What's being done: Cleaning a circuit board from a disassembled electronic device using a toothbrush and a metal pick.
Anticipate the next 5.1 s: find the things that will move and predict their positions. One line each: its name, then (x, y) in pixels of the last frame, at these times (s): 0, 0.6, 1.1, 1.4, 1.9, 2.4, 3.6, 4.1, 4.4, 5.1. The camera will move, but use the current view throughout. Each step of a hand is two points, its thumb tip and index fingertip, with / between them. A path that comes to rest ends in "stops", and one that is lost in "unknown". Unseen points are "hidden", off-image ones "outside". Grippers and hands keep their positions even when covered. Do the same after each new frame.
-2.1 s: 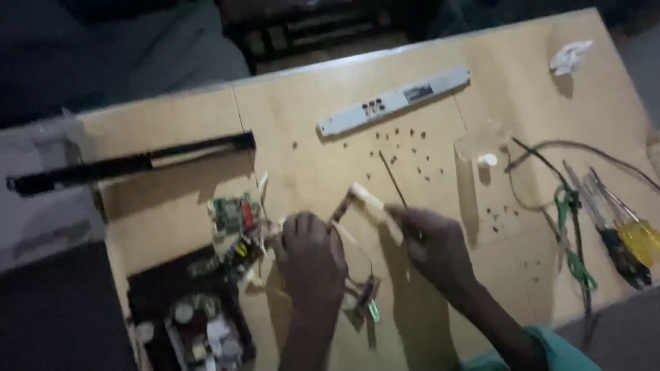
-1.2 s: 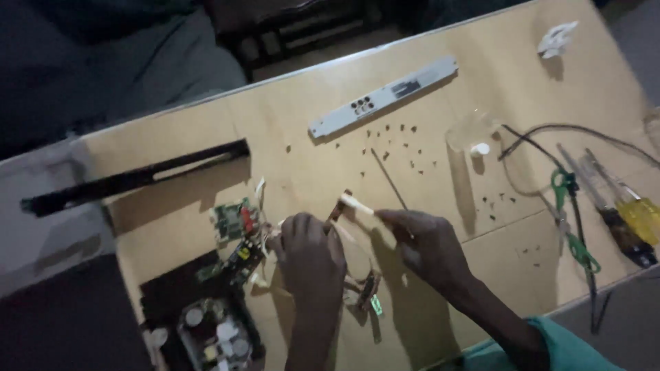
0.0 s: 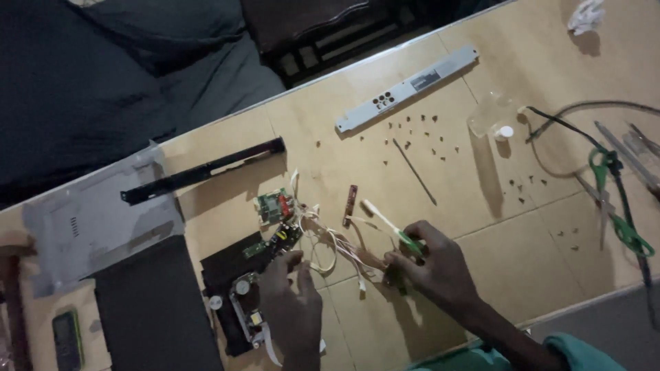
white and green toothbrush: (395, 230) (445, 222) (431, 220) (462, 208) (451, 234) (466, 215) (368, 191) (358, 199) (380, 178) (404, 218)
bundle of white wires with small brown circuit boards: (345, 245) (382, 245) (384, 244) (385, 232) (394, 252) (400, 249) (358, 247) (358, 248) (358, 241) (363, 236)
left hand: (303, 266)/(301, 255) (331, 246)/(324, 240) (358, 215)/(329, 214) (329, 221)/(296, 206) (374, 245)/(375, 241) (406, 247)/(401, 242) (377, 238)/(371, 236) (358, 229)/(358, 215) (373, 225)/(366, 209) (363, 225)/(362, 219)
right hand: (386, 258)/(403, 246) (439, 239)/(448, 236) (418, 251)/(436, 249) (434, 240)/(455, 244) (430, 259)/(453, 267) (446, 237)/(463, 241) (379, 215)/(376, 198) (375, 208)/(368, 201) (383, 196)/(380, 177) (402, 235)/(406, 224)

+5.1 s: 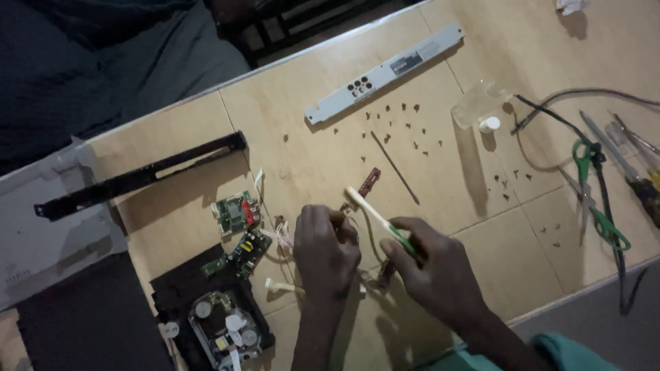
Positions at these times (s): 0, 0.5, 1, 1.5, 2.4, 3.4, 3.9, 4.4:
white and green toothbrush: (386, 224) (354, 204) (340, 235) (358, 240) (399, 262) (371, 290) (420, 249) (406, 254)
bundle of white wires with small brown circuit boards: (340, 245) (338, 245) (333, 261) (342, 259) (345, 261) (347, 262) (341, 267) (354, 269)
left hand: (340, 231)/(339, 226) (328, 242)/(321, 230) (318, 260)/(326, 253) (334, 268)/(345, 271) (317, 274)/(328, 271) (313, 286)/(317, 279) (290, 292)/(294, 288) (313, 301)/(321, 300)
right hand: (385, 244)/(389, 230) (349, 231)/(345, 235) (338, 268)/(337, 267) (353, 273)/(353, 275) (426, 281)/(400, 261) (394, 303)/(373, 285) (423, 267)/(416, 238) (410, 271)/(425, 276)

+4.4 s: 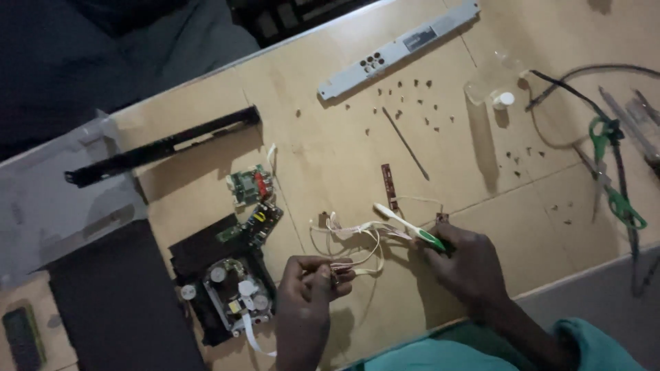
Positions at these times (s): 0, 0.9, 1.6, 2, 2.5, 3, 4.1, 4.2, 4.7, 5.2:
white and green toothbrush: (415, 229) (424, 268) (396, 271) (427, 260) (448, 252) (439, 238) (394, 192) (394, 192) (388, 207) (385, 206)
bundle of white wires with small brown circuit boards: (363, 237) (368, 241) (371, 240) (371, 234) (373, 231) (387, 226) (370, 222) (368, 220) (370, 229) (368, 232)
left hand: (322, 265)/(330, 266) (329, 266)/(327, 254) (340, 266)/(337, 253) (337, 266)/(338, 255) (340, 266)/(340, 257) (353, 213)/(355, 223) (347, 216)/(345, 218) (355, 220)/(346, 212) (370, 227)/(357, 205) (371, 237)/(366, 202)
right hand: (417, 245)/(432, 250) (442, 289)/(425, 271) (416, 290)/(394, 270) (452, 285)/(427, 259) (474, 277)/(451, 250) (452, 253)/(437, 236) (383, 227)/(381, 218) (382, 231)/(382, 223) (382, 253)/(384, 249) (383, 242)/(386, 249)

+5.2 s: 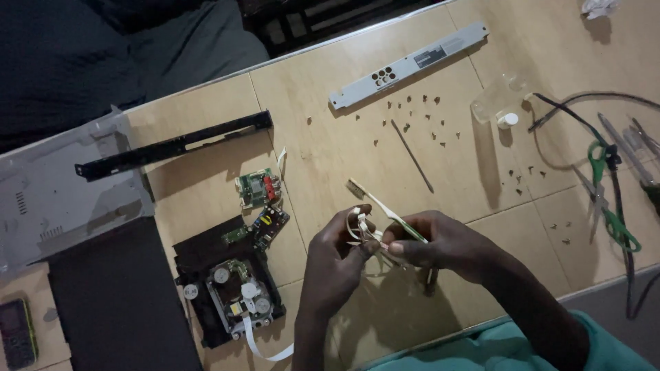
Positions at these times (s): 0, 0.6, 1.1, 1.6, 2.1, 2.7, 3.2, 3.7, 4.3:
white and green toothbrush: (391, 214) (384, 219) (402, 198) (405, 194) (403, 197) (407, 194) (412, 196) (398, 226) (400, 228)
left hand: (376, 244)/(372, 210) (369, 244)/(367, 210) (383, 248)/(384, 225) (386, 242)/(381, 233) (382, 230)/(377, 228) (379, 230)/(368, 230) (368, 235)/(355, 238) (363, 226)/(354, 215) (354, 227)/(351, 221)
right hand: (388, 249)/(390, 257) (389, 256)/(378, 258) (392, 243)/(391, 245) (391, 244)/(383, 240) (389, 239)/(384, 232) (388, 219)/(387, 222) (391, 226)/(395, 222) (388, 263)/(398, 266) (385, 259)/(394, 272)

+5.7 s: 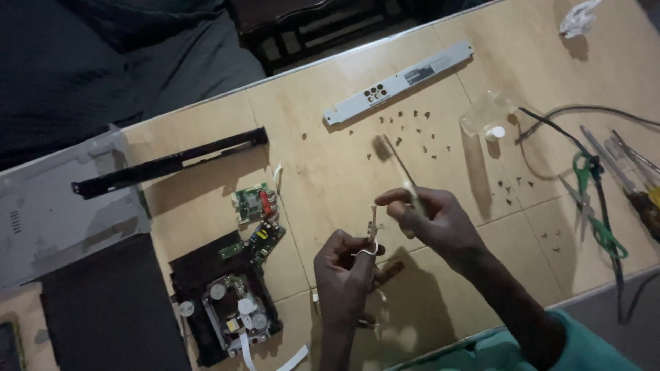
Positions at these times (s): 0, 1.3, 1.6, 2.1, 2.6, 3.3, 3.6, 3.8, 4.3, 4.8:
white and green toothbrush: (408, 182) (407, 181) (410, 185) (424, 235) (431, 250) (418, 256) (437, 272) (419, 263) (452, 273) (417, 256)
bundle of white wires with small brown circuit boards: (369, 258) (375, 273) (377, 272) (375, 281) (384, 283) (376, 281) (377, 281) (383, 284) (383, 289) (388, 286)
left hand: (370, 246)/(370, 252) (350, 239)/(307, 219) (378, 219)/(382, 218) (388, 229)/(393, 226) (378, 228)/(385, 229) (363, 229)/(369, 232) (362, 235)/(367, 236) (375, 236)/(376, 247) (366, 240)/(367, 242) (364, 241)/(373, 239)
right hand: (391, 208)/(378, 208) (382, 207)/(384, 209) (394, 207)/(386, 209) (429, 248)/(419, 228) (437, 262)/(425, 242) (427, 274)/(417, 249) (448, 284)/(432, 266) (426, 274)/(410, 256) (458, 286)/(445, 264) (422, 272)/(414, 247)

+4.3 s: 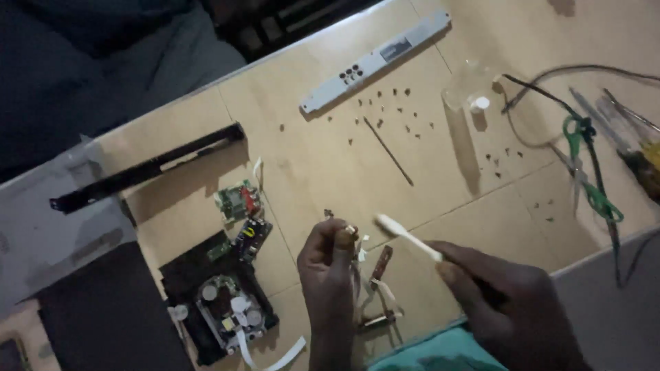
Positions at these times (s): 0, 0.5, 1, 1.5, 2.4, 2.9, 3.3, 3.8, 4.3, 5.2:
white and green toothbrush: (435, 255) (396, 242) (413, 259) (390, 246) (429, 203) (424, 196) (427, 191) (407, 215) (413, 212) (439, 214)
bundle of white wires with small brown circuit boards: (367, 278) (373, 274) (363, 279) (371, 277) (365, 271) (366, 269) (361, 268) (366, 266) (371, 263) (373, 257)
left hand: (346, 230)/(347, 231) (345, 230)/(354, 227) (321, 229)/(335, 239) (348, 234)/(358, 235) (349, 235)/(346, 229) (351, 235)/(344, 235) (339, 232)/(337, 232) (355, 240)/(353, 229) (370, 243)/(371, 236) (353, 247)/(356, 244)
right hand: (441, 268)/(429, 245) (402, 258)/(393, 233) (418, 272)/(402, 250) (394, 257)/(387, 239) (439, 207)/(434, 198) (430, 198)/(424, 189) (431, 198)/(424, 202) (376, 235)/(369, 235) (379, 233)/(378, 238) (445, 214)/(428, 212)

